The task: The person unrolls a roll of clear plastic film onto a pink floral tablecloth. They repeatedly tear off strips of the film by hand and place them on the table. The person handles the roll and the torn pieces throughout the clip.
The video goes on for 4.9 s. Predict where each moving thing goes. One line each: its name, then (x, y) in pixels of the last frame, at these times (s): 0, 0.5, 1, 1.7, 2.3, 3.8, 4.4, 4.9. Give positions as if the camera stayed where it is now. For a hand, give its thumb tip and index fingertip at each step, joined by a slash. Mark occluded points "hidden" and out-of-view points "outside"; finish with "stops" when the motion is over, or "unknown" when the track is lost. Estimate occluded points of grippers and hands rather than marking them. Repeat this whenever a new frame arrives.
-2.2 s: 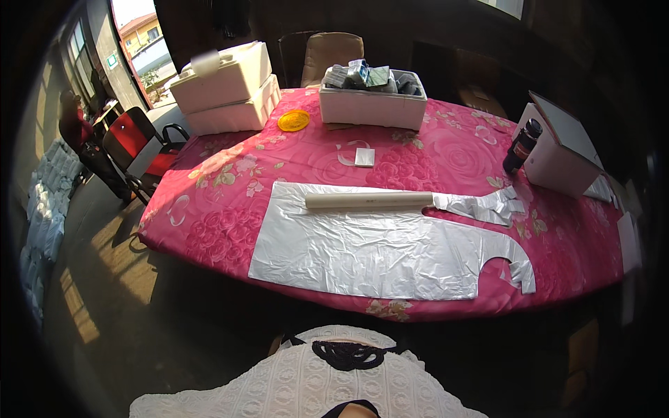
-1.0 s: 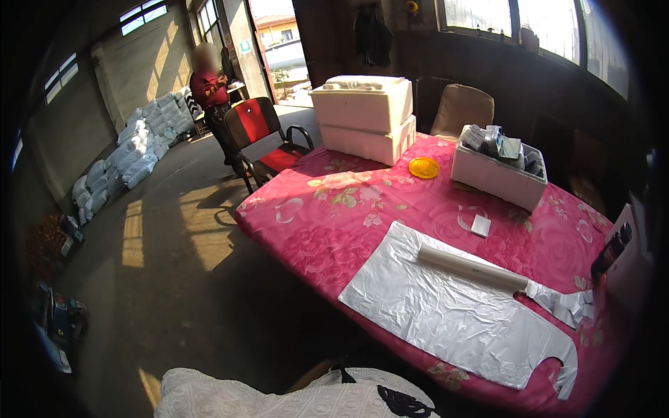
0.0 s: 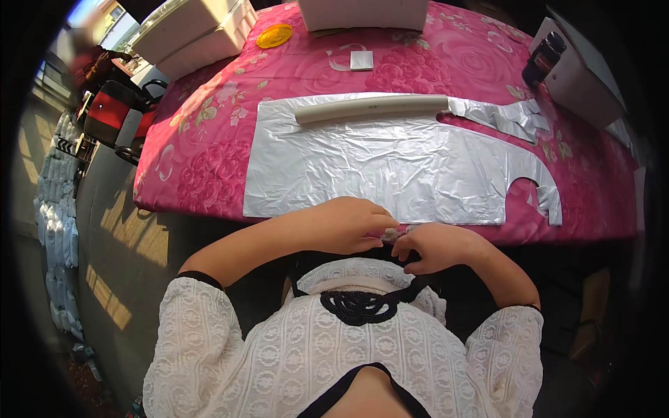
white plastic tube: (372, 107) (376, 110) (397, 169) (422, 174) (422, 178) (426, 181) stops
thin translucent plastic apron: (382, 167) (382, 167) (382, 167) (412, 173) (416, 179) (369, 171) (367, 168) (373, 162)
left hand: (374, 246)/(391, 230) (352, 181)/(362, 164) (395, 196)/(389, 153) (426, 213)/(429, 169) (430, 217)/(431, 175) (291, 154)/(296, 143) (410, 192)/(410, 160) (412, 195)/(413, 162)
right hand: (411, 272)/(400, 257) (411, 117)/(403, 94) (411, 202)/(418, 183) (527, 178)/(539, 167) (516, 180)/(525, 167) (420, 243)/(433, 240) (423, 157)/(427, 171) (534, 84)/(530, 76)

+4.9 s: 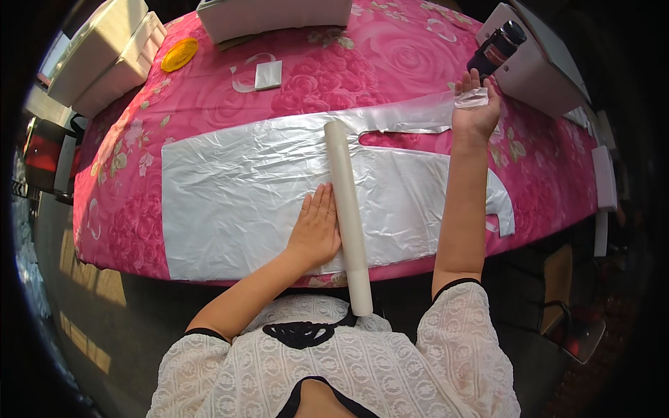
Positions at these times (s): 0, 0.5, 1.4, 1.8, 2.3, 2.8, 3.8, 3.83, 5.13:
white plastic tube: (349, 214) (349, 214) (349, 214) (349, 214) (340, 215) (332, 213) (198, 228) (196, 230) (237, 167)
thin translucent plastic apron: (287, 199) (275, 199) (274, 199) (262, 199) (196, 267) (183, 295) (160, 230) (141, 241) (188, 209)
left hand: (337, 228)/(334, 191) (241, 189)/(237, 178) (258, 196)/(250, 177) (241, 200)/(232, 180) unknown
right hand: (483, 84)/(478, 74) (257, 230)/(254, 187) (372, 121)/(368, 108) (485, 131)/(491, 131) (351, 262)/(339, 237) (348, 263)/(333, 235) (173, 231)/(183, 194) (175, 227)/(195, 187) (266, 213)/(252, 188)

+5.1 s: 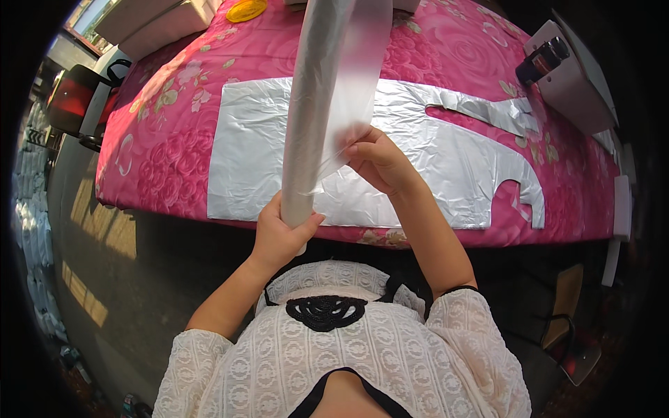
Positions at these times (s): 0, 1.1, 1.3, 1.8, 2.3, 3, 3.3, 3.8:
white plastic tube: (310, 110) (326, 140) (326, 138) (312, 205) (308, 213) (308, 222) (309, 244) (366, 159)
thin translucent plastic apron: (326, 89) (338, 90) (340, 88) (333, 179) (325, 179) (371, 148) (412, 137) (374, 114)
left hand: (320, 219)/(309, 201) (280, 217)/(332, 229) (293, 205)/(329, 212) (299, 248)/(291, 244) (291, 262)/(289, 246) (278, 279)/(282, 267) (247, 277)/(254, 258) (343, 228)/(358, 192)
right hand: (348, 148)/(332, 125) (314, 210)/(309, 197) (309, 212)/(313, 201) (376, 125)/(384, 118) (364, 134)/(365, 137) (415, 107)/(418, 114) (454, 104)/(456, 113) (387, 98)/(388, 102)

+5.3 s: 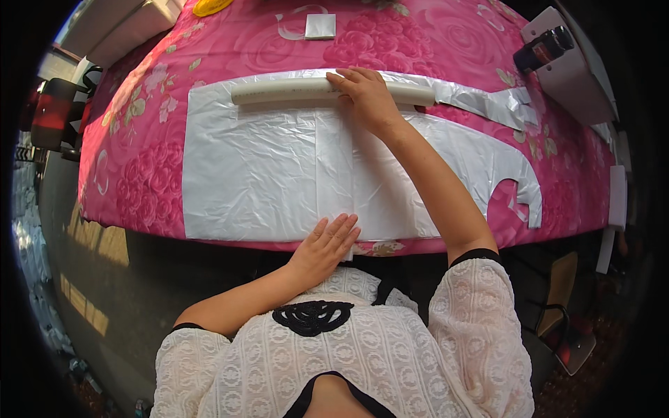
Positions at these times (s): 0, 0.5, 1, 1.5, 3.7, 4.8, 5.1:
thin translucent plastic apron: (334, 178) (335, 190) (335, 155) (336, 154) (344, 172) (326, 20) (332, 27)
left hand: (334, 252)/(356, 230) (319, 249)/(336, 229) (316, 184)/(306, 151) (331, 197)/(332, 159) (351, 195)/(318, 134) (284, 187)/(277, 153) (292, 186)/(289, 152)
right hand: (347, 95)/(331, 75) (354, 223)/(336, 202) (351, 171)/(351, 177) (352, 176)/(346, 151) (358, 177)/(363, 163) (332, 28)/(337, 33) (341, 37)/(362, 30)

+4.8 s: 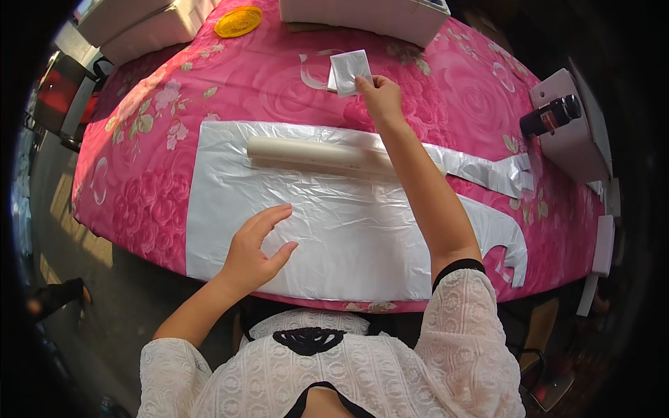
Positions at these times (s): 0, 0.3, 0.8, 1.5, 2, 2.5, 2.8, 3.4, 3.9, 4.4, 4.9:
white plastic tube: (345, 158) (345, 158) (357, 212) (391, 239) (401, 251) (387, 238) (390, 242) (396, 239) (404, 243) stops
thin translucent plastic apron: (361, 214) (361, 214) (361, 214) (376, 213) (362, 223) (318, 212) (314, 211) (317, 210) (314, 206) (311, 208) (302, 210)
left hand: (293, 248)/(290, 214) (299, 245)/(301, 213) (358, 264)/(360, 216) (399, 291)/(404, 244) (382, 263)/(381, 253) (243, 217)/(245, 213) (210, 206)/(214, 194) (380, 257)/(387, 221) (378, 257)/(384, 220) (383, 258)/(387, 223) (390, 257)/(391, 220)
right hand: (355, 81)/(358, 87) (361, 90)/(381, 85) (381, 270)/(389, 239) (505, 235)/(509, 229) (371, 317)/(371, 281) (372, 324)/(387, 316) (382, 324)/(389, 320) (384, 323)/(389, 318) (408, 161)/(403, 165) (531, 148)/(517, 135) (225, 207)/(243, 140)

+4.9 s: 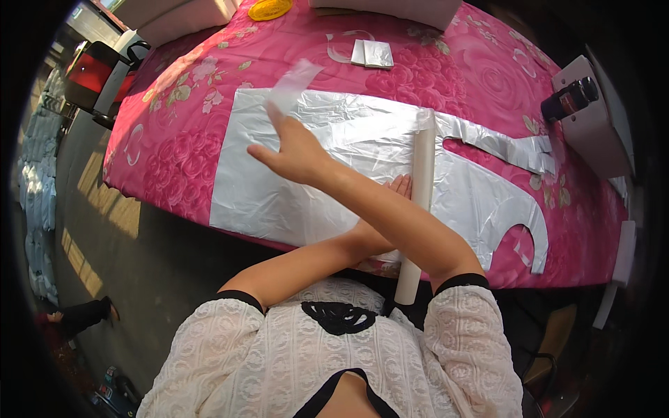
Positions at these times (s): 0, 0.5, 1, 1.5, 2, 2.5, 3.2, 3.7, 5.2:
white plastic tube: (421, 204) (421, 204) (370, 199) (271, 183) (242, 185) (312, 156) (357, 179) (354, 177) (328, 224)
thin translucent plastic apron: (329, 172) (320, 174) (302, 175) (261, 167) (243, 168) (315, 140) (364, 162) (363, 158) (352, 201)
left hand: (411, 223)/(414, 186) (417, 223)/(427, 190) (285, 226)/(286, 200) (245, 265)/(242, 242) (256, 259)/(249, 240) (306, 259)/(316, 237) (338, 267)/(343, 253) (335, 255)/(349, 244) (288, 278)/(298, 269)
right hand: (257, 149)/(279, 96) (352, 224)/(339, 184) (328, 263)/(308, 228) (287, 195)/(271, 168) (227, 177)/(250, 131) (292, 124)/(302, 107) (358, 143)/(352, 134) (345, 155)/(348, 142) (416, 141)/(415, 145)

